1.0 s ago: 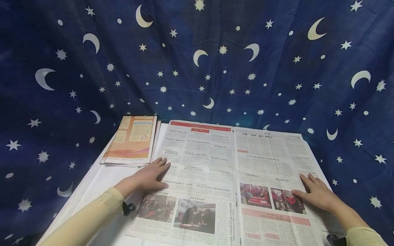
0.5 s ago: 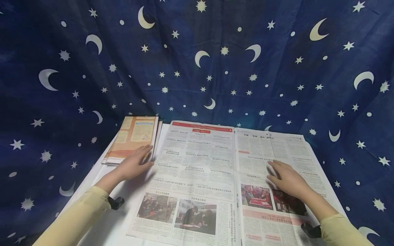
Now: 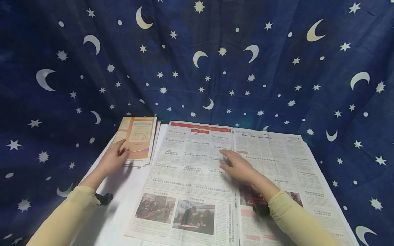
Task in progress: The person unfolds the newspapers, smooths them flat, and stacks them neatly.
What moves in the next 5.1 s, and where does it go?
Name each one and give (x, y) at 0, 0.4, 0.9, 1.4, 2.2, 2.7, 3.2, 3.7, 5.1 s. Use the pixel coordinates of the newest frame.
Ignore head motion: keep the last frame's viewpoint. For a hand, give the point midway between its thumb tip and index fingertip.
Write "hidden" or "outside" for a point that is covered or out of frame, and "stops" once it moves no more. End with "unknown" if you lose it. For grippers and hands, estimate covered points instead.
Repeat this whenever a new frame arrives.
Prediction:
newspaper with orange back page: (133, 139) (133, 139) (131, 139) (131, 139) (133, 139) (137, 133) (155, 136) (174, 138) (230, 163)
left hand: (127, 146) (114, 146) (109, 147) (106, 150) (113, 147) (115, 145) (132, 146) (152, 147) (212, 171)
right hand: (221, 159) (191, 161) (168, 161) (156, 160) (152, 160) (154, 154) (171, 146) (193, 144) (251, 170)

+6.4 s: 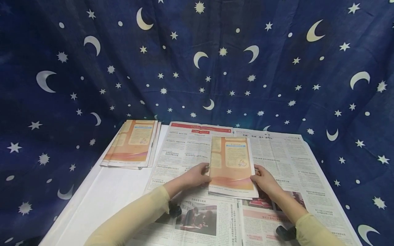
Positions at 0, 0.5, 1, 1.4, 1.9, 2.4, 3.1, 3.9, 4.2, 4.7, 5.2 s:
newspaper with orange back page: (232, 166) (231, 165) (227, 161) (221, 158) (210, 156) (208, 156) (207, 164) (212, 166) (214, 168) (216, 170) (217, 171)
left hand: (212, 173) (214, 183) (214, 182) (213, 155) (198, 130) (186, 133) (175, 141) (174, 154) (177, 155) stops
right hand: (253, 172) (252, 172) (246, 178) (232, 166) (204, 157) (191, 161) (241, 160) (258, 164) (257, 166) (260, 169) (260, 170)

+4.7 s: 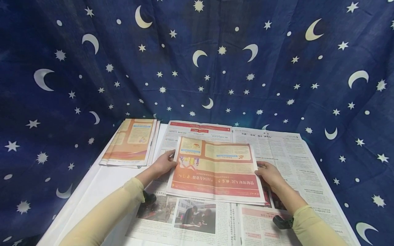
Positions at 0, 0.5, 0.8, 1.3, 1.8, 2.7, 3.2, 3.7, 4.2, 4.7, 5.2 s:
left hand: (176, 157) (177, 157) (178, 156) (178, 157) (176, 158) (183, 161) (178, 158) (181, 151) (180, 144) (182, 140) (184, 136)
right hand: (259, 168) (259, 168) (259, 168) (257, 166) (259, 167) (258, 163) (257, 160) (256, 157) (259, 150) (262, 145) (259, 147)

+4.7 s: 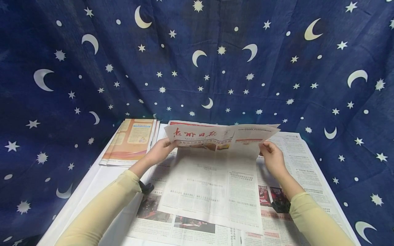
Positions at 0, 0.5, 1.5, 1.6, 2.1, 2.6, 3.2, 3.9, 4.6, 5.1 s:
newspaper with orange back page: (214, 166) (216, 163) (216, 161) (216, 161) (217, 160) (220, 161) (226, 164) (231, 170) stops
left hand: (182, 140) (184, 136) (179, 146) (179, 146) (180, 145) (183, 147) (188, 151) (193, 153) stops
right hand: (262, 144) (259, 147) (256, 155) (256, 155) (257, 154) (260, 156) (266, 159) (273, 165) stops

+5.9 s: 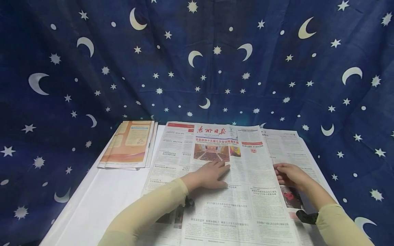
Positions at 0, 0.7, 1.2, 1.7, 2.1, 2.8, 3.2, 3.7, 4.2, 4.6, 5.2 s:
newspaper with orange back page: (232, 174) (232, 174) (231, 175) (232, 175) (232, 176) (230, 179) (230, 180) (234, 179) (234, 178) (225, 177) (219, 175)
left hand: (230, 176) (239, 184) unknown
right hand: (277, 169) (273, 168) (268, 167) (264, 165) (261, 165) (254, 164) (252, 164) (257, 165) (266, 170) (264, 170) (267, 170)

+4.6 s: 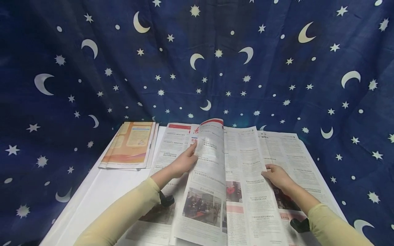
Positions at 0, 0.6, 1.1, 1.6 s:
newspaper with orange back page: (225, 178) (220, 176) (218, 174) (217, 172)
left hand: (198, 148) (179, 142) (167, 137) (158, 136)
right hand: (264, 171) (267, 171) (279, 168) (296, 164)

